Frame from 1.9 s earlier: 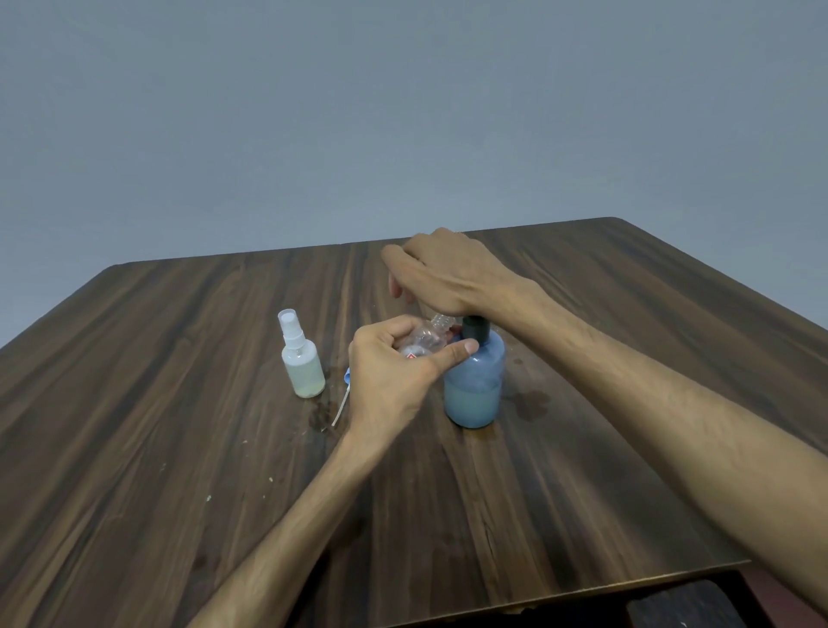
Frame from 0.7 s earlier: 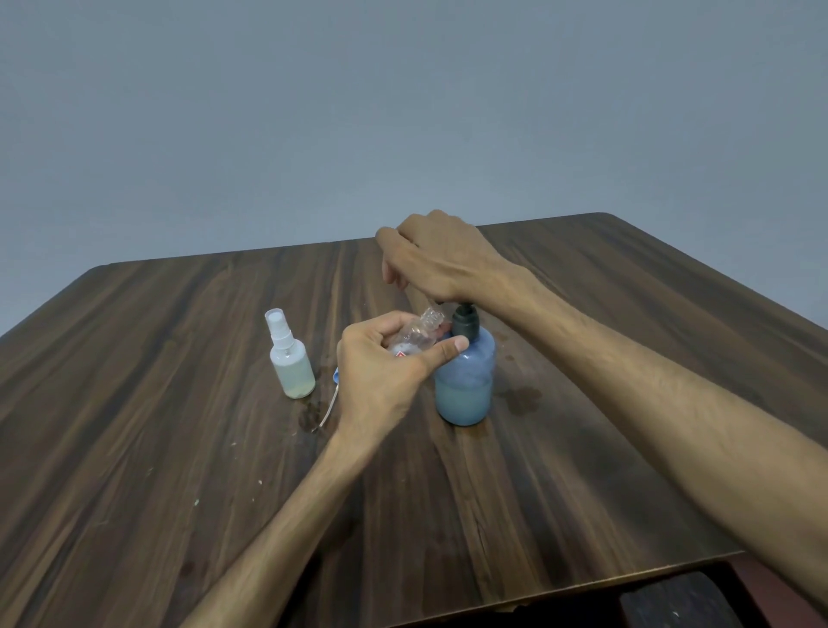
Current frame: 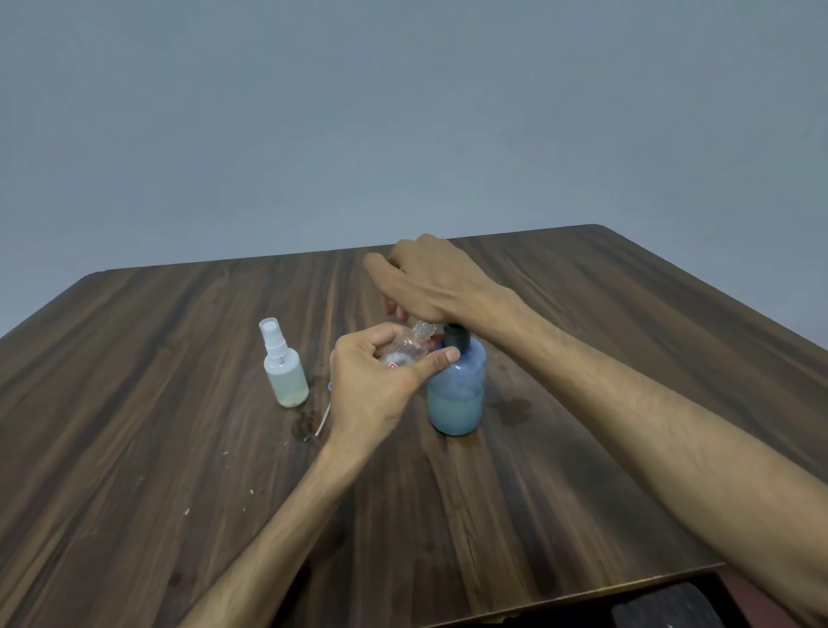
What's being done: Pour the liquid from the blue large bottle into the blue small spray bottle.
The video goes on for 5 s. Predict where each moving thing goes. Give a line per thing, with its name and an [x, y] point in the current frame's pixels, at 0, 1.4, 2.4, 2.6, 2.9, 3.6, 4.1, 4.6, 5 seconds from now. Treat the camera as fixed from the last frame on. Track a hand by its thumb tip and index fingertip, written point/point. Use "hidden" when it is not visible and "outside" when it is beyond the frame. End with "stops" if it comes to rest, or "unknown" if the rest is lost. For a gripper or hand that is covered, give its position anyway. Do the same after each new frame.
right hand: [375, 259]/[398, 301] [377, 256]/[400, 295] [383, 243]/[397, 289] [380, 251]/[399, 295] [376, 257]/[393, 310] [378, 251]/[390, 305] [381, 247]/[388, 300] [383, 252]/[394, 305] [381, 260]/[394, 308]

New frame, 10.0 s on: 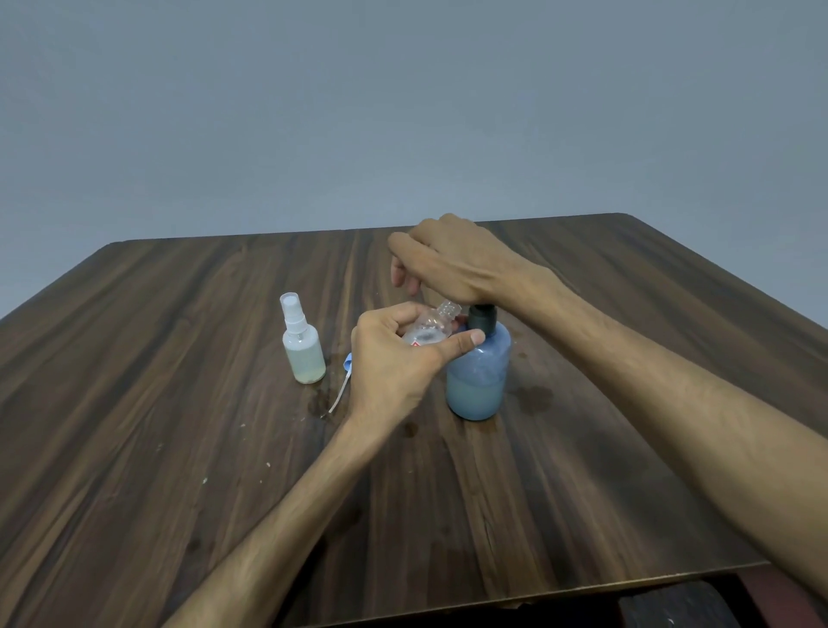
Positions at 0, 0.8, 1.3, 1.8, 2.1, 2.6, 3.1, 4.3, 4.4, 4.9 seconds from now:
right hand: [399, 242]/[401, 287] [398, 246]/[402, 292] [401, 239]/[403, 286] [407, 239]/[411, 287] [409, 232]/[411, 279] [410, 227]/[418, 273] [404, 238]/[411, 290] [403, 241]/[411, 290] [405, 227]/[410, 278] [405, 238]/[413, 288]

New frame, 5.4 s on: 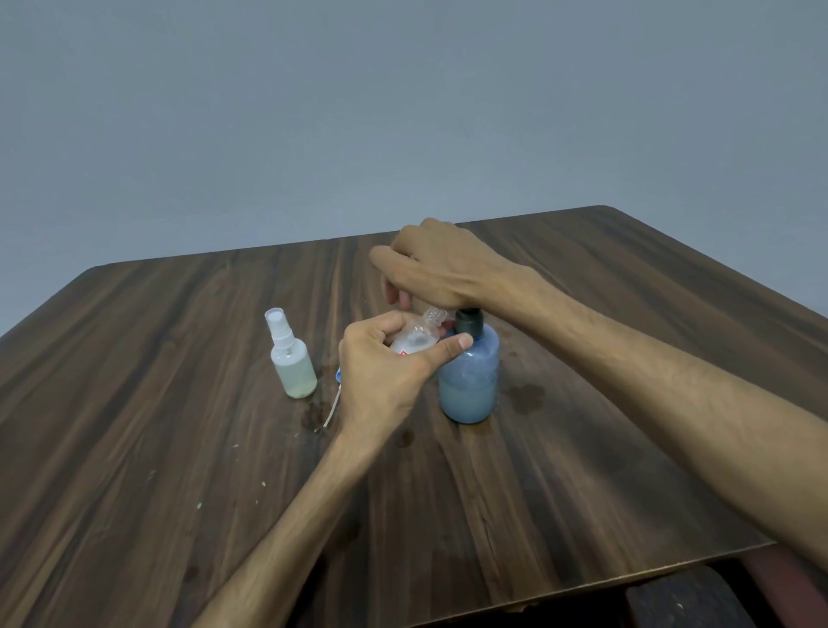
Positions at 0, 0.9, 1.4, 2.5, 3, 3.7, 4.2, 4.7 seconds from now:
right hand: [382, 254]/[395, 301] [378, 258]/[383, 297] [381, 248]/[386, 290] [386, 238]/[389, 281] [389, 257]/[400, 292] [387, 251]/[399, 282] [389, 265]/[393, 296] [400, 278]/[392, 306]

